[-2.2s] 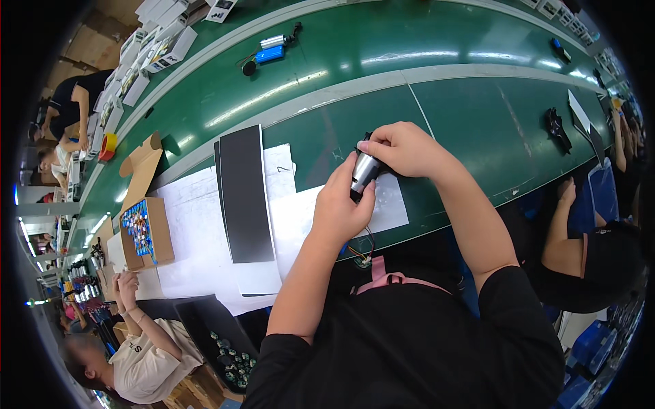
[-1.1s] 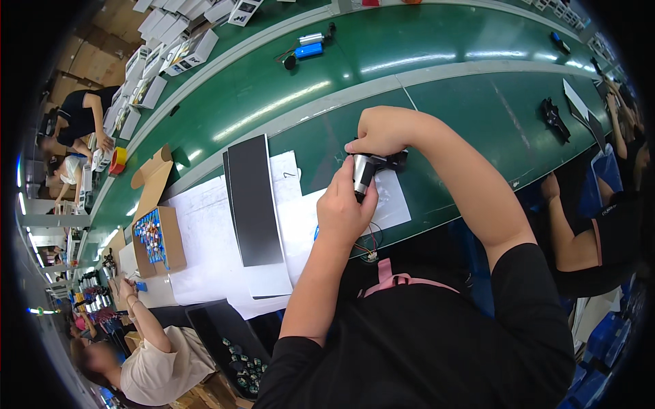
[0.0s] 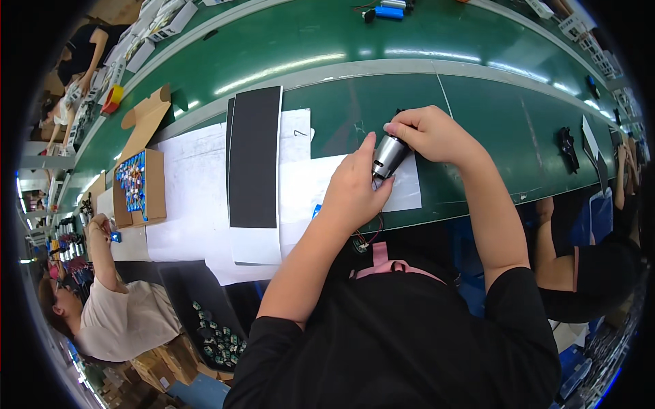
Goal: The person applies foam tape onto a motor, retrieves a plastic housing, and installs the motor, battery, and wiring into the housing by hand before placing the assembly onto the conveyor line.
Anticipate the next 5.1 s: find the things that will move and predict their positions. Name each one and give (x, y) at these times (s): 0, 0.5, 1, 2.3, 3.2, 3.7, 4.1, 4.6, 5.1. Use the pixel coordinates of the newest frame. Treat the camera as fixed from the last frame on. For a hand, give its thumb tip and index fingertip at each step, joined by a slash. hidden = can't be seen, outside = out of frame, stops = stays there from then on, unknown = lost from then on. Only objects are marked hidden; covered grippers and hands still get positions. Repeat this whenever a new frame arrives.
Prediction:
silver motor with black plastic housing: (394, 146) (398, 143) (393, 140) (392, 144) (396, 146) (396, 146) (393, 146) (386, 120) (384, 116)
left hand: (388, 179)/(372, 132) (392, 177)/(381, 142) (387, 182)/(379, 141) (384, 181)/(377, 148) (385, 195)/(392, 145) (382, 200)/(388, 144) (363, 158)/(358, 145) (373, 124)/(396, 118) (363, 116)/(397, 114)
right hand: (388, 127)/(395, 136) (401, 131)/(401, 129) (393, 165)/(397, 134) (428, 150)/(431, 139) (421, 150)/(420, 133) (428, 148)/(427, 130) (396, 177)/(394, 147) (392, 155)/(403, 125) (388, 145)/(399, 118)

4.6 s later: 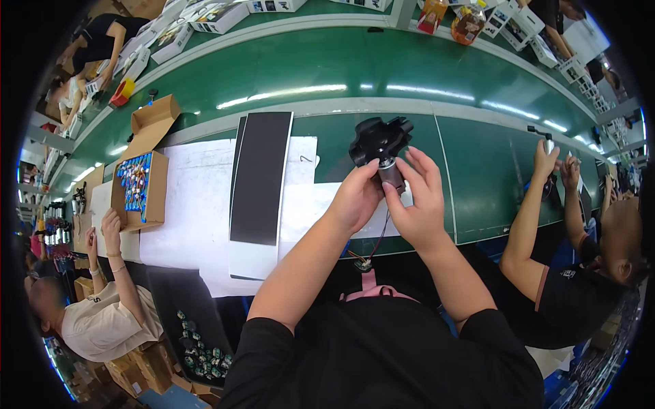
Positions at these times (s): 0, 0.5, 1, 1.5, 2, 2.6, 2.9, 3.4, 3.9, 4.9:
blue battery pack: (314, 235) (314, 235) (314, 235) (314, 235) (314, 235) (314, 235) (339, 216) (342, 201) (388, 126) (377, 129)
round black circuit board with wires: (363, 265) (363, 265) (363, 265) (363, 265) (363, 265) (363, 265) (363, 265) (363, 265) (374, 163) (346, 131)
left hand: (373, 157)/(393, 153) (364, 149)/(394, 149) (370, 153)/(393, 151) (360, 145)/(383, 152) (370, 151)/(384, 156) (369, 159)/(352, 163) (329, 232)/(343, 206) (343, 211)/(334, 189) (372, 182)/(358, 150) (350, 131)/(345, 138)
right hand: (387, 186)/(399, 160) (384, 178)/(396, 154) (390, 175)/(397, 152) (406, 190)/(403, 169) (397, 191)/(390, 176) (404, 198)/(402, 181) (364, 270)/(363, 246) (376, 217)/(371, 181) (381, 132)/(382, 107) (378, 129)/(374, 121)

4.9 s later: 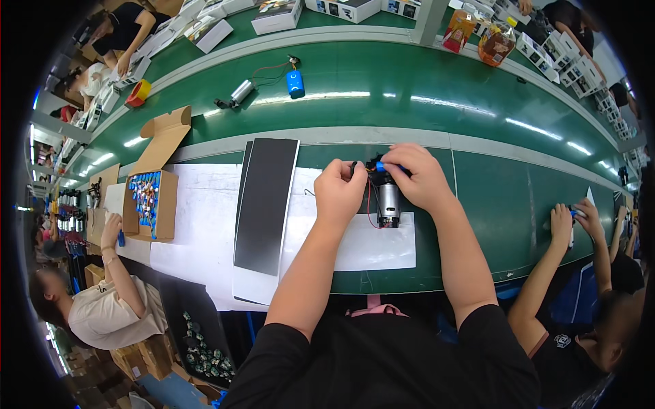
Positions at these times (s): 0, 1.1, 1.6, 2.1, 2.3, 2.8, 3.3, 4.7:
silver motor with black plastic housing: (388, 190) (388, 190) (388, 190) (388, 190) (388, 190) (384, 234) (386, 230) (383, 228)
blue battery pack: (387, 168) (368, 226) (365, 226) (359, 227) (350, 229) hidden hidden hidden
round black circuit board with wires: (354, 169) (347, 230) (351, 229) (349, 231) (352, 226) hidden hidden hidden
left hand: (360, 164)/(355, 169) (364, 223)/(355, 226) (369, 224)/(359, 228) (368, 229)/(361, 227) (372, 230)/(362, 228) (397, 274)/(374, 242) (401, 269)/(383, 243) (403, 276)/(388, 253)
right hand: (389, 165)/(386, 156) (394, 216)/(387, 204) (394, 217)/(384, 203) (398, 215)/(387, 202) (394, 215)/(386, 198) (381, 225)/(372, 201) (387, 224)/(372, 205) (382, 228)/(373, 210)

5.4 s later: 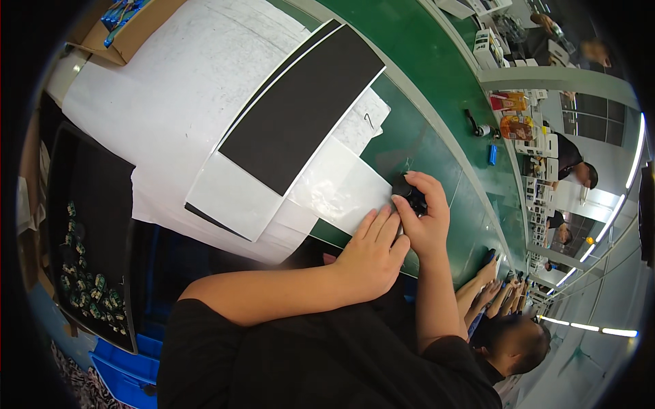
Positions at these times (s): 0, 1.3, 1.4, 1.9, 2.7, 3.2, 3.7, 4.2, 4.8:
silver motor with black plastic housing: (409, 204) (402, 214) (410, 219) (405, 218) (410, 222) (418, 223) (418, 222) (415, 226) (412, 222)
blue battery pack: hidden (404, 192) (407, 198) (400, 196) (406, 198) (413, 201) stops
round black circuit board with wires: hidden hidden hidden (378, 209) (382, 211) (389, 213) hidden hidden (393, 217)
left hand: (398, 258)/(403, 233) (382, 202)/(394, 186) (379, 210)/(390, 196) (366, 213)/(383, 201) (375, 216)/(388, 205) (381, 217)/(396, 210) (383, 218)/(397, 210) (386, 222)/(399, 212) (375, 249)/(402, 230)
right hand: (396, 199)/(409, 179) (405, 248)/(431, 230) (379, 259)/(400, 243) (385, 239)/(396, 238) (392, 248)/(396, 245) (401, 245)/(407, 243) (397, 248)/(398, 248) (396, 254)/(397, 256) (405, 257)/(406, 251)

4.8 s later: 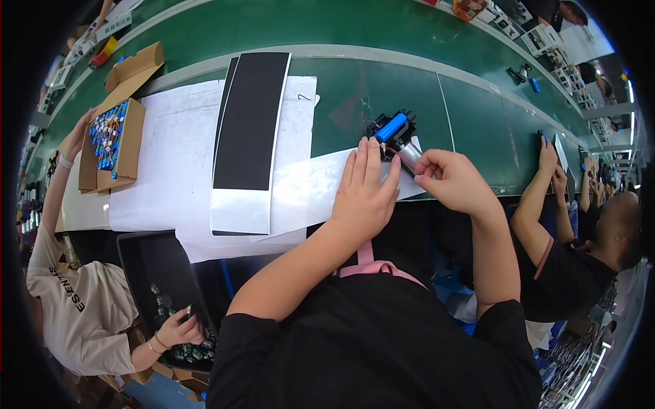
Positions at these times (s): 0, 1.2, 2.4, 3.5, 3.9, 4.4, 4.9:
left hand: (392, 191)/(399, 159) (382, 193)/(398, 162) (398, 208)/(402, 165) (400, 203)/(405, 161) (400, 201)/(402, 159) (401, 197)/(402, 158) (401, 193)/(403, 156)
right hand: (421, 181)/(420, 175) (424, 178)/(429, 176) (426, 180)/(431, 175) (423, 169)/(432, 173) (424, 169)/(433, 174) (421, 165)/(431, 164) (418, 160)/(428, 161)

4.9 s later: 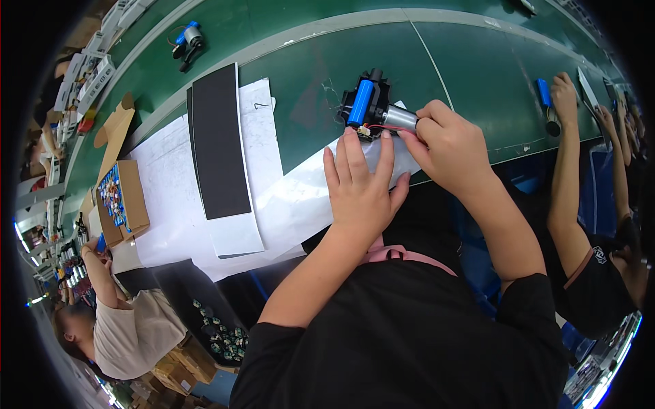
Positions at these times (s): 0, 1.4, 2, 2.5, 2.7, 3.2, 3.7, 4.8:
right hand: (408, 134)/(421, 132) (429, 143)/(434, 138) (431, 138)/(436, 133) (431, 137)/(436, 133) (430, 137)/(435, 133) (419, 136)/(427, 133) (422, 140)/(427, 137) (426, 145)/(425, 140)

